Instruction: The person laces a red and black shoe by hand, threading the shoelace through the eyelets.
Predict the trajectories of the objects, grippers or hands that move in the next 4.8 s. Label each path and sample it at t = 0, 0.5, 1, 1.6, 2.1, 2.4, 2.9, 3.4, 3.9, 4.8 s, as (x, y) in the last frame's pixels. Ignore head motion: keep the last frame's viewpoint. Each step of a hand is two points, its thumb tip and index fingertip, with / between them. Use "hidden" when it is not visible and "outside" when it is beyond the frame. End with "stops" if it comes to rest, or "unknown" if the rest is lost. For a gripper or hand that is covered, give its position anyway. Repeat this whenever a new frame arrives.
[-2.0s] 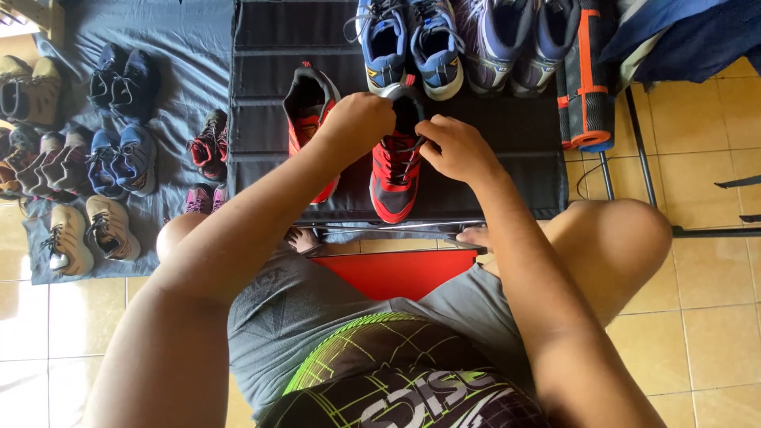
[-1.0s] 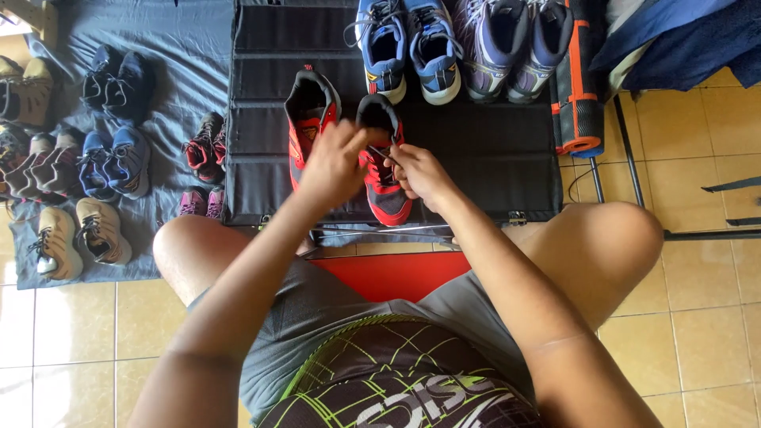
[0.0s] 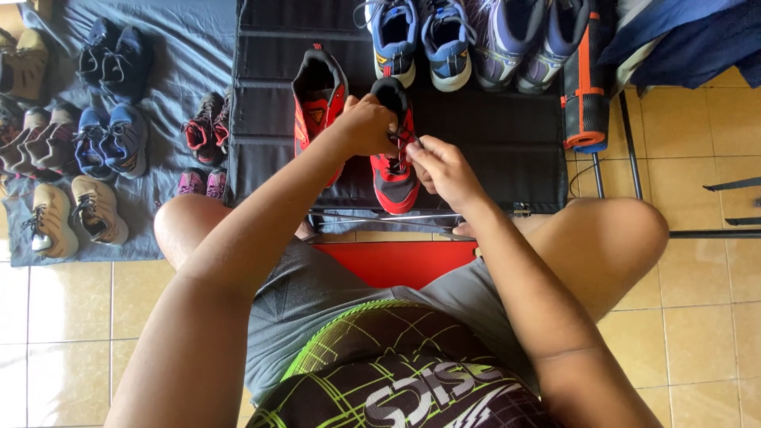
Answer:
black shoelace: (401, 141) (397, 149) (403, 147) (402, 163) (397, 155) (398, 158) (403, 147) (404, 143) (399, 153) (400, 144)
left hand: (402, 157)/(393, 135) (399, 155)/(382, 137) (390, 139)/(395, 110) (392, 171)/(397, 152) (398, 156)/(393, 152) (405, 157)/(392, 155) (384, 162)/(386, 151) (383, 159)/(388, 135) (395, 163)/(388, 153) (385, 152)/(390, 146)
right hand: (410, 145)/(409, 162) (392, 188)/(407, 179) (394, 191)/(411, 182) (394, 194)/(408, 183) (395, 193)/(408, 181) (394, 194)/(406, 183) (408, 151)/(410, 174) (416, 147)/(405, 157) (410, 157)/(405, 168) (408, 142)/(398, 159)

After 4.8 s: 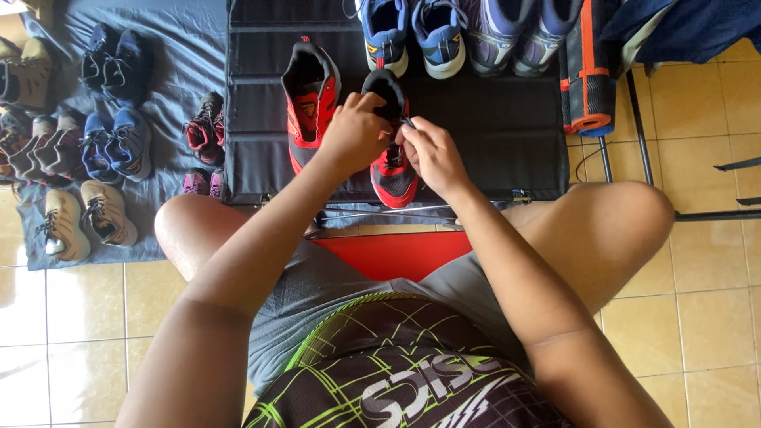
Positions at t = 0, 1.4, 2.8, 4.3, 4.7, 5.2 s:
black shoelace: (398, 131) (396, 127) (380, 142) (393, 145) (391, 151) (388, 144)
left hand: (384, 140)/(389, 134) (385, 132)/(380, 126) (377, 156)/(399, 113) (395, 184)/(405, 182) (390, 150)/(391, 149) (393, 154)/(391, 148)
right hand: (406, 128)/(397, 145) (404, 122)/(392, 139) (388, 134)/(382, 156) (401, 160)/(398, 161) (405, 178)/(399, 184) (397, 141)/(393, 136)

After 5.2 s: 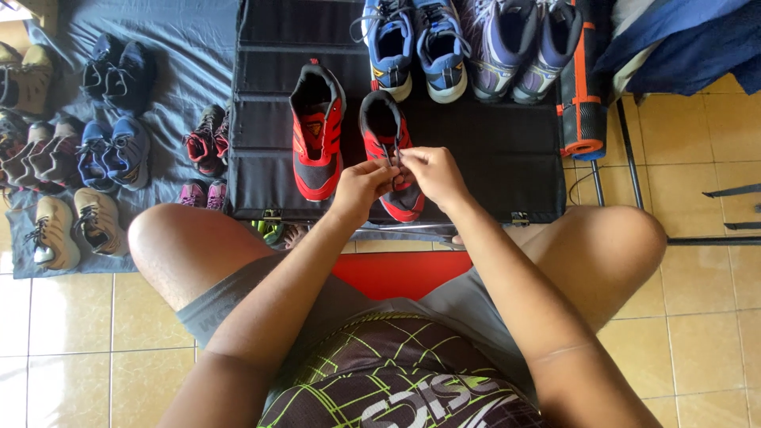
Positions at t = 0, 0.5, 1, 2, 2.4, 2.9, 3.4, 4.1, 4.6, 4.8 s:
black shoelace: (394, 159) (393, 158) (402, 150) (403, 138) (387, 125) (389, 132) (399, 121) (403, 121) stops
left hand: (398, 169)/(397, 163) (403, 177)/(394, 164) (395, 175)/(392, 162) (403, 139)/(400, 131) (391, 124)/(389, 113) (379, 142)/(374, 146) (392, 132)/(387, 127) (384, 120)/(381, 122) (409, 118)/(409, 106) (406, 125)/(401, 117)
right hand: (403, 156)/(398, 151) (398, 167)/(397, 154) (433, 140)/(430, 132) (414, 131)/(408, 131) (388, 133)/(385, 130) (393, 127)/(389, 132) (400, 121)/(396, 122) (414, 112)/(410, 112) (415, 119)/(406, 121) (411, 116)/(401, 119)

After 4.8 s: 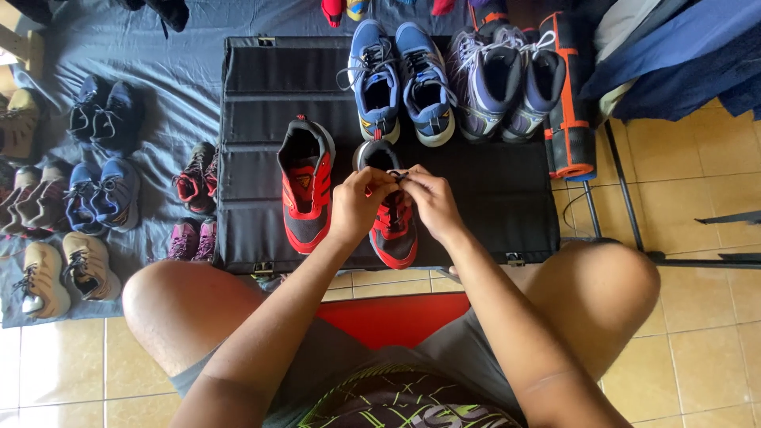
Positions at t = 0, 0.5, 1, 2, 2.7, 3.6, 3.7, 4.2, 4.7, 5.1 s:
red and black sneaker: (388, 206) (388, 206) (388, 206) (388, 206) (388, 206) (390, 200) (392, 201) (258, 48) (238, 78) (232, 85)
black shoelace: (396, 180) (395, 189) (407, 191) (386, 201) (387, 211) (214, 77) stops
left hand: (396, 187)/(390, 179) (385, 179)/(387, 166) (391, 183)/(391, 174) (351, 197)/(349, 195) (357, 193)/(352, 193) (365, 179)/(376, 174) (374, 171)/(374, 173) (274, 93)/(248, 93) (265, 95)/(237, 76) (318, 141)/(317, 124)
right hand: (400, 180)/(390, 182) (403, 188)/(392, 182) (403, 183)/(397, 181) (425, 181)/(424, 181) (422, 184)/(421, 184) (390, 225)/(404, 186) (399, 206)/(403, 183) (387, 216)/(379, 197) (380, 232)/(375, 214) (392, 189)/(400, 167)

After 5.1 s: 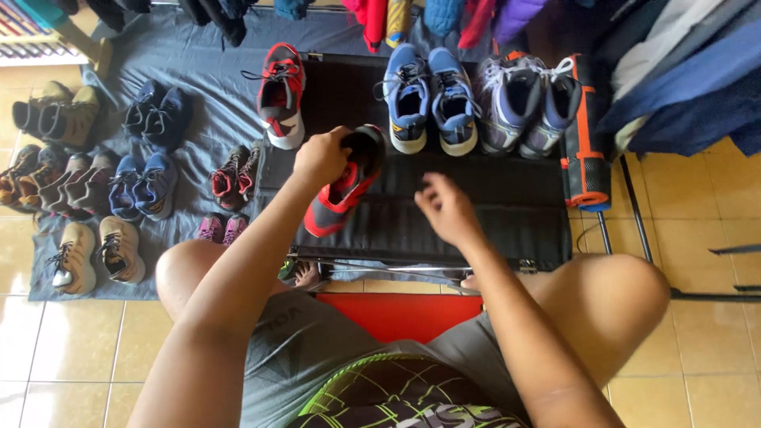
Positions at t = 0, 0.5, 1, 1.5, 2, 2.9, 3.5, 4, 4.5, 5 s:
red and black sneaker: (346, 181) (414, 216) (407, 217) (408, 217) (412, 212) (413, 208) (409, 206) (401, 197) (394, 191) (386, 198)
left hand: (350, 151)/(350, 136) (406, 198)/(406, 170) (404, 241)/(407, 241) (406, 238)/(407, 238) (407, 197)/(402, 185) (407, 186)/(407, 182) (415, 204)/(421, 185) (398, 228)/(379, 174) (392, 215)/(357, 164) (379, 205)/(363, 163)
right hand: (416, 198)/(425, 179) (424, 206)/(424, 184) (410, 215)/(411, 203) (407, 202)/(406, 203) (410, 225)/(434, 198) (416, 225)/(427, 229) (422, 219)/(431, 203) (416, 208)/(421, 208) (409, 214)/(422, 204) (406, 209)/(408, 196)

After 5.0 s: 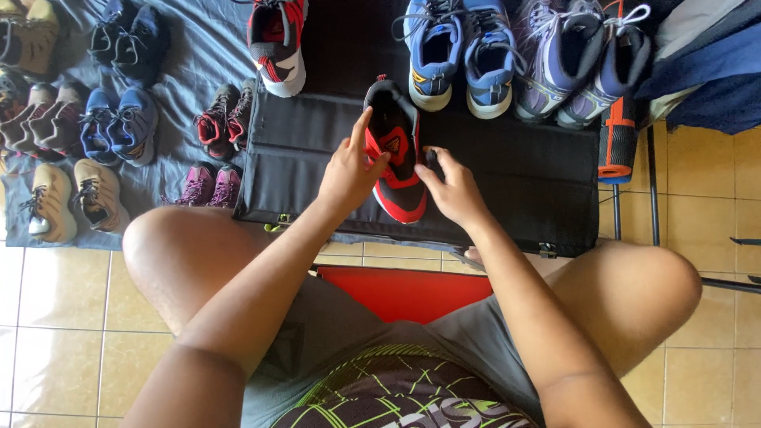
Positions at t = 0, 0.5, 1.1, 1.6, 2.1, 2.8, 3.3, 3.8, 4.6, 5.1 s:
black shoelace: (432, 160) (408, 169) (423, 164) (434, 161) (433, 161) (415, 148) (399, 152) (400, 155) (403, 167) (408, 168)
left hand: (385, 159)/(369, 108) (419, 177)/(416, 159) (402, 161)/(405, 156) (417, 181)/(416, 159) (417, 176)/(418, 155) (419, 177)/(417, 161) (415, 165)/(413, 143) (414, 170)/(410, 144) (420, 179)/(419, 159) (414, 175)/(406, 166)
right hand: (415, 167)/(419, 151) (412, 189)/(423, 168) (443, 155)/(434, 152) (450, 157)/(444, 147) (444, 161)/(444, 150) (417, 177)/(425, 158) (421, 172)/(433, 154) (439, 165)/(434, 160) (448, 156)/(441, 162) (603, 138)/(598, 133)

